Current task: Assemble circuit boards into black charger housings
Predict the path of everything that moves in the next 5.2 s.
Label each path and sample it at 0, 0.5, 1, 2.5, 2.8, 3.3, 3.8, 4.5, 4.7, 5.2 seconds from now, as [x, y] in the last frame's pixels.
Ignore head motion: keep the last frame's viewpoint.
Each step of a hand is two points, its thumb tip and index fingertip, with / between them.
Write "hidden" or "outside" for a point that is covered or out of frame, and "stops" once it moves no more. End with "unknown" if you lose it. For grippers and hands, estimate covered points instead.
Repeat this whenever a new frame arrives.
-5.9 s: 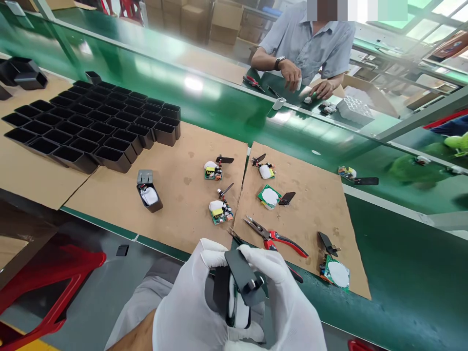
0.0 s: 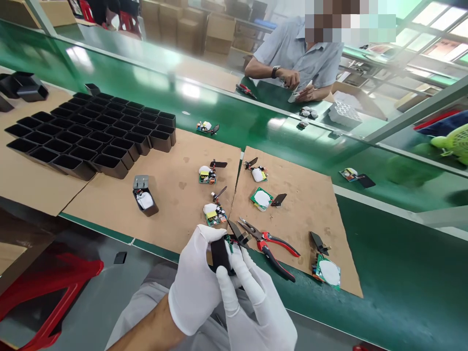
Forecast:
black charger housing: [220, 254] [254, 257] [250, 258] [213, 245] [217, 248] [216, 251] [214, 250] [207, 244] [210, 249] [214, 258]
left hand: [231, 256]/[227, 239] [256, 276]/[240, 247] [260, 274]/[248, 243] [219, 254]/[210, 235] [226, 263]/[208, 235] [222, 258]/[201, 232] [217, 255]/[198, 236] [213, 246]/[203, 233] [218, 251]/[208, 239] [217, 266]/[209, 244]

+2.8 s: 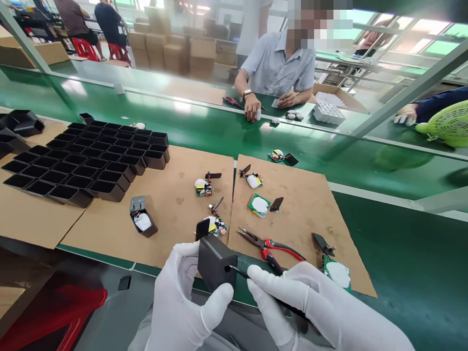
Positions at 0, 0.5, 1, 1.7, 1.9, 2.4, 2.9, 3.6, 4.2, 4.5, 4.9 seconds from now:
black charger housing: [216, 263] [216, 267] [214, 266] [206, 261] [209, 265] [214, 275] [214, 274] [210, 274] [209, 272] [207, 270] [210, 279]
black tweezers: hidden [261, 288] [256, 284] hidden hidden hidden [266, 308] [245, 288] [233, 278] [231, 277] [286, 316]
left hand: [226, 278]/[206, 250] [223, 274]/[198, 248] [218, 271]/[196, 253] [212, 262]/[201, 249] [217, 267]/[207, 255] [218, 283]/[208, 260] [218, 286]/[204, 262] [216, 281]/[201, 261] [214, 279]/[199, 260] [213, 276]/[197, 258] [213, 282]/[201, 263]

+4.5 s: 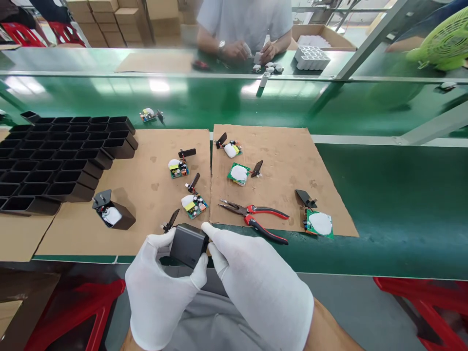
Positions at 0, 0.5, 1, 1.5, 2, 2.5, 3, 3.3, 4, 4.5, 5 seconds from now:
black charger housing: [188, 246] [187, 254] [187, 262] [190, 263] [191, 262] [191, 258] [186, 252] [186, 256] [157, 228] [153, 210] [152, 223]
black tweezers: [210, 248] [255, 275] [249, 284] [239, 280] [233, 270] [230, 266] [267, 275] [234, 242] [220, 232] stops
left hand: [194, 251]/[176, 237] [189, 257]/[178, 241] [194, 268]/[175, 249] [198, 271]/[173, 252] [201, 270]/[171, 248] [202, 263]/[174, 248] [191, 255]/[174, 242] [184, 258]/[180, 245] [163, 235]/[145, 223] [132, 241]/[144, 232] [166, 231]/[147, 205]
right hand: [217, 243]/[206, 242] [239, 262]/[223, 260] [237, 269]/[222, 278] [230, 266]/[228, 289] [225, 259]/[213, 271] [227, 255]/[211, 264] [247, 258]/[229, 240] [231, 234]/[223, 227] [167, 251]/[170, 222] [172, 230]/[155, 213] [161, 224]/[162, 216]

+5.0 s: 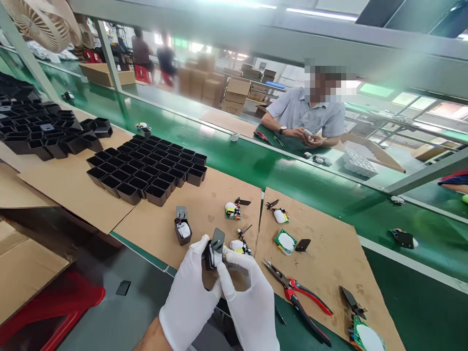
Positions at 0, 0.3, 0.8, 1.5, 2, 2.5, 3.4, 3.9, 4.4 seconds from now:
black charger housing: [210, 256] [214, 266] [214, 266] [238, 281] [253, 322] [256, 328] [235, 297] [230, 295] [226, 302]
circuit board with black plug cap: [217, 255] [224, 261] [224, 263] hidden hidden hidden hidden hidden hidden
black tweezers: [279, 313] [279, 313] [279, 313] hidden hidden hidden [286, 302] hidden hidden
left hand: [213, 269]/[208, 238] [220, 263]/[216, 248] [219, 266]/[219, 254] [219, 262]/[237, 263] [241, 301]/[256, 288] [239, 304]/[247, 281] [228, 281]/[241, 294] [220, 275]/[226, 267] [210, 284]/[200, 265]
right hand: [223, 263]/[225, 256] [220, 266]/[229, 247] [225, 269]/[222, 257] [226, 316]/[252, 268] [258, 322]/[261, 279] [258, 322]/[264, 279] [278, 291]/[274, 282] unknown

